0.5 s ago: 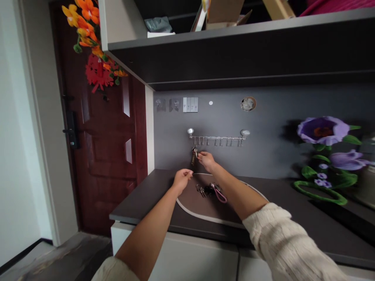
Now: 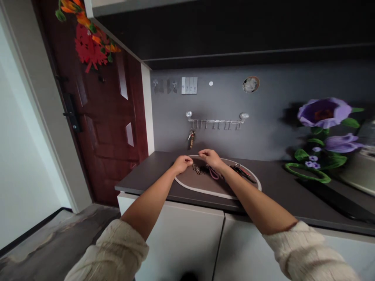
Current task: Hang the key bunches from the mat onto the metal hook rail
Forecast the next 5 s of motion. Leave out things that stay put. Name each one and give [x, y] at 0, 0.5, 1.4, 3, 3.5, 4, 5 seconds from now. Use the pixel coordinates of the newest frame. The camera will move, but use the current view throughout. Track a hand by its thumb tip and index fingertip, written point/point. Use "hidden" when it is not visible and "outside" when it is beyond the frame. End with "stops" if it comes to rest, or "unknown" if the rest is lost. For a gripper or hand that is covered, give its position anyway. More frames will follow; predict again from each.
bunch of silver keys: [197, 169] [197, 169] [197, 167] [197, 137] stops
right hand: [200, 155]/[198, 154] [199, 165]/[198, 169] [197, 162]/[196, 163] [200, 133]/[200, 132] unknown

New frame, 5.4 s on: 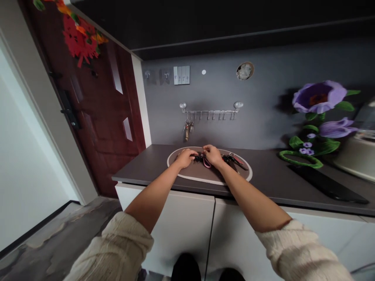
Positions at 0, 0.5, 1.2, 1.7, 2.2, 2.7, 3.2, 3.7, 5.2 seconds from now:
black-headed keys on ring: [197, 158] [197, 157] [193, 155] [193, 154] [196, 152] [198, 133] [195, 123] stops
left hand: [195, 158]/[198, 155] [194, 156]/[196, 157] [193, 149]/[193, 150] [194, 147]/[193, 148] [195, 147]/[194, 148] [195, 151]/[196, 154] [196, 152]/[196, 155] [196, 152]/[196, 155] [201, 157]/[201, 158]
right hand: [204, 152]/[202, 149] [202, 152]/[201, 150] [197, 150]/[195, 152] [196, 150]/[195, 151] [198, 148]/[198, 149] [199, 128]/[200, 130] [197, 119]/[197, 119] [198, 122]/[198, 122] [207, 152]/[204, 150]

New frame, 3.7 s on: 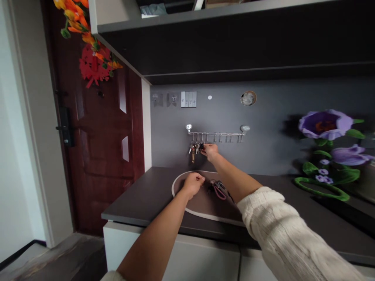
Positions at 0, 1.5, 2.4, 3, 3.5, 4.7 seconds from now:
black-headed keys on ring: [209, 187] [208, 186] [205, 180] [207, 179] [209, 178] [207, 145]
left hand: [205, 178]/[204, 182] [211, 185]/[211, 186] [206, 176]/[206, 176] [207, 174]/[205, 174] [209, 175]/[208, 174] [207, 179]/[208, 181]
right hand: [204, 144]/[203, 144] [217, 178]/[212, 176] [213, 176]/[211, 174] [210, 177]/[209, 178] [213, 173]/[211, 174] [209, 142]/[209, 141]

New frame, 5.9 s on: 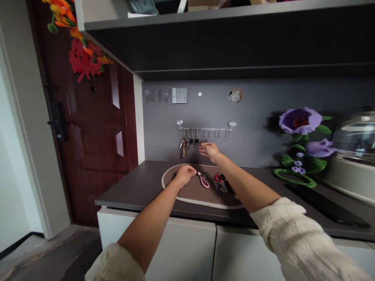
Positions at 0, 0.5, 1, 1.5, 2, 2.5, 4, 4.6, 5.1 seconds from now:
key bunch with pink loop: [204, 180] [204, 180] [203, 181] [203, 181] [201, 182] [198, 177] [199, 171] [203, 158] [201, 146]
left hand: [197, 172]/[197, 173] [198, 175]/[198, 172] [202, 174]/[201, 174] [202, 175]/[201, 175] [201, 174]/[201, 174] [197, 167]/[197, 167] [199, 163]/[199, 161] [198, 165]/[199, 167] [199, 166]/[199, 168]
right hand: [202, 146]/[202, 145] [209, 165]/[206, 163] [208, 168]/[205, 165] [209, 168]/[205, 166] [209, 168]/[206, 166] [208, 167]/[205, 166] [207, 160]/[207, 162] [210, 148]/[210, 149] [208, 137]/[207, 137]

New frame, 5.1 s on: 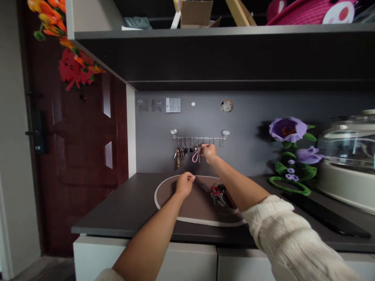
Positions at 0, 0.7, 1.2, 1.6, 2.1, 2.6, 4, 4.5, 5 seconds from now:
small metal keys on ring: [205, 188] [205, 188] [205, 188] [205, 188] [205, 188] [205, 188] [200, 182] [202, 178] [204, 179]
left hand: [194, 177]/[195, 180] [194, 177]/[195, 180] [194, 178]/[195, 180] [195, 179]/[195, 180] [197, 183]/[198, 183] [198, 183]/[199, 180] [198, 175]/[198, 176] [198, 174]/[199, 174] [202, 174]/[200, 174]

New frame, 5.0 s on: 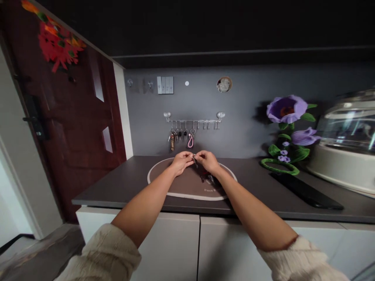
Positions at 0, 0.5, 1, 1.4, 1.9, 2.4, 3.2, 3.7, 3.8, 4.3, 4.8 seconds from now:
small metal keys on ring: [195, 160] [198, 152] [200, 132] [198, 132] [198, 134] stops
key bunch with red tag: [204, 176] [204, 176] [204, 176] [204, 176] [204, 176] [204, 176] [204, 176] [205, 175] [205, 175] [201, 169] [197, 166]
left hand: [194, 155]/[192, 155] [193, 157]/[193, 159] [194, 159]/[194, 162] [193, 159]/[193, 162] [193, 159]/[193, 162] [193, 160]/[193, 162] [201, 168]/[201, 168] [205, 174]/[205, 176] [204, 173]/[204, 175] [200, 163]/[198, 164] [196, 156]/[195, 157]
right hand: [196, 156]/[196, 158] [200, 148]/[201, 150] [203, 130]/[202, 129] [201, 128]/[201, 128] [200, 132]/[200, 132] [201, 136]/[201, 134] [205, 158]/[204, 157] [206, 163]/[204, 161] [206, 163]/[204, 161] [205, 163]/[204, 162] [199, 161]/[199, 163]

